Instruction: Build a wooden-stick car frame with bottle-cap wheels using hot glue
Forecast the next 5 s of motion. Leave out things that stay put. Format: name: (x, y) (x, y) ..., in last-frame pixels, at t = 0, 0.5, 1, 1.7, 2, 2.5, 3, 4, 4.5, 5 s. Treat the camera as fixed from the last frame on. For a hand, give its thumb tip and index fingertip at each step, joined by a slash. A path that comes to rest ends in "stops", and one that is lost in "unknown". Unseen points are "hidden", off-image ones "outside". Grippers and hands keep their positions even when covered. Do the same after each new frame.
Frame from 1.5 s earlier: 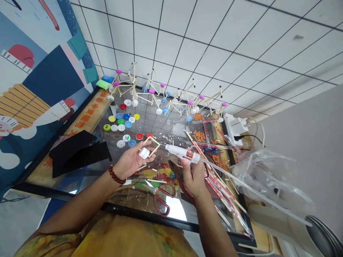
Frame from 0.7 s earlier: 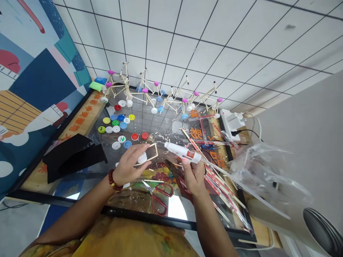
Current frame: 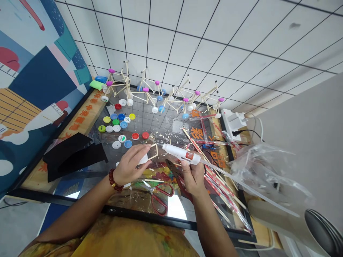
square stick frame with white cap wheel: (150, 153) (149, 154) (150, 154) (144, 148) (142, 146) (144, 147) (145, 152) (146, 149) (143, 148) (146, 150)
white hot glue gun: (182, 153) (182, 154) (185, 154) (184, 156) (180, 158) (182, 158) (184, 158) (185, 156) (181, 136) (177, 135)
left hand: (149, 161)/(152, 148) (149, 161)/(153, 149) (149, 161)/(153, 150) (147, 157)/(137, 136) (146, 155)/(134, 134) (146, 153)/(135, 134) (146, 150)/(141, 138) (141, 144)/(144, 141) (138, 141)/(147, 145) (140, 144)/(148, 146)
right hand: (183, 162)/(183, 156) (183, 163)/(185, 156) (184, 162)/(185, 155) (185, 164)/(187, 156) (183, 166)/(183, 158) (183, 166)/(184, 160) (182, 168)/(184, 160) (183, 165)/(186, 157) (182, 136)/(182, 136) (177, 138)/(179, 139)

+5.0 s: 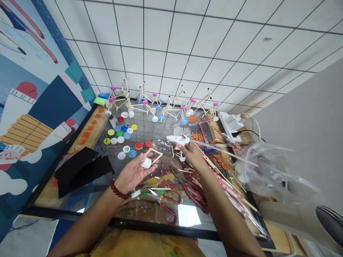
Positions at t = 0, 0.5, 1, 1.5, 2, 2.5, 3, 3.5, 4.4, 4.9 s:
square stick frame with white cap wheel: (151, 158) (154, 161) (156, 162) (162, 155) (161, 155) (160, 159) (158, 155) (158, 154) (156, 152) (171, 159)
left hand: (145, 154)/(152, 155) (158, 172)/(148, 153) (159, 174)/(149, 153) (142, 158)/(134, 143) (139, 155)/(133, 143) (113, 148)/(97, 139) (115, 146)/(102, 138) (117, 145)/(104, 138) (156, 157)/(153, 151) (166, 171)/(163, 165)
right hand: (179, 145)/(181, 145) (177, 159)/(176, 157) (162, 164)/(161, 167) (168, 155)/(167, 158) (167, 155)/(166, 158) (166, 156)/(165, 159) (164, 154)/(163, 157) (179, 157)/(178, 162) (177, 164)/(176, 167) (174, 168)/(170, 166)

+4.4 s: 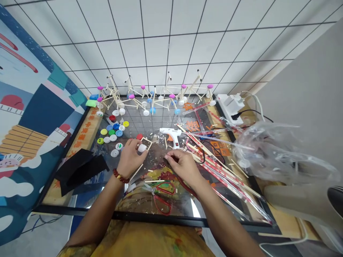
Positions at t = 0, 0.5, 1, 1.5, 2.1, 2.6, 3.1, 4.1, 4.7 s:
square stick frame with white cap wheel: (145, 146) (155, 151) (158, 151) (154, 155) (159, 164) (160, 165) (160, 168) (133, 153) (53, 145)
left hand: (146, 151)/(143, 145) (153, 163)/(147, 158) (150, 162)/(144, 156) (156, 168)/(149, 150) (156, 174)/(156, 156) (154, 174)/(158, 157) (156, 176)/(159, 160) (133, 167)/(127, 145) (80, 156)/(54, 142)
right hand: (167, 156)/(166, 159) (160, 160)/(157, 158) (162, 159)/(162, 163) (165, 160)/(161, 156) (177, 153)/(167, 149) (172, 155)/(169, 156) (176, 152)/(175, 158) (148, 166)/(145, 156) (196, 157)/(196, 147)

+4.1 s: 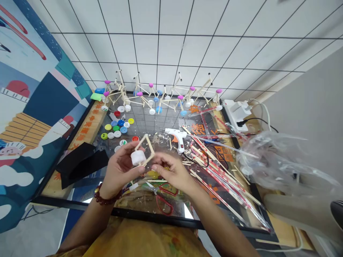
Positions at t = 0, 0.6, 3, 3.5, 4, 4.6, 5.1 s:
square stick frame with white cap wheel: (143, 151) (67, 137) hidden (52, 124) (123, 138) (153, 143) (157, 148)
left hand: (143, 166)/(136, 143) (90, 150)/(64, 134) unknown
right hand: (155, 166)/(152, 155) (205, 160)/(205, 151) (288, 199)/(292, 187) (167, 171)/(162, 174) (194, 163)/(198, 154) (160, 152)/(156, 148) (161, 154)/(159, 155)

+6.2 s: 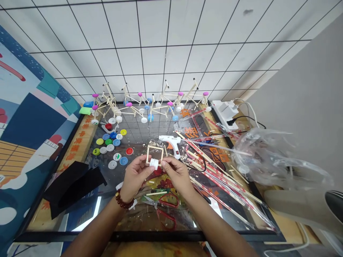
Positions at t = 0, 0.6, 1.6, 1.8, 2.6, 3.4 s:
square stick frame with white cap wheel: (155, 156) (154, 162) (150, 172) (150, 164) (135, 154) (134, 154)
left hand: (153, 166)/(150, 157) (147, 160)/(149, 157) (147, 164)/(149, 163) (130, 162)/(126, 151) (104, 172)/(104, 168) (113, 143)/(116, 143)
right hand: (162, 162)/(160, 164) (161, 164)/(162, 169) (155, 173)/(157, 178) (156, 163)/(158, 170) (142, 152)/(140, 155) (134, 150)/(138, 153)

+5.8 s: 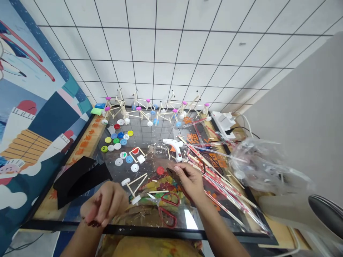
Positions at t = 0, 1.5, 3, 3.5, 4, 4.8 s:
left hand: (97, 221)/(121, 212) (146, 170)/(142, 174) (125, 156)/(123, 161) (118, 155)/(117, 160) (122, 177)/(120, 170) (128, 195)/(118, 165)
right hand: (176, 167)/(173, 168) (168, 182)/(168, 184) unknown

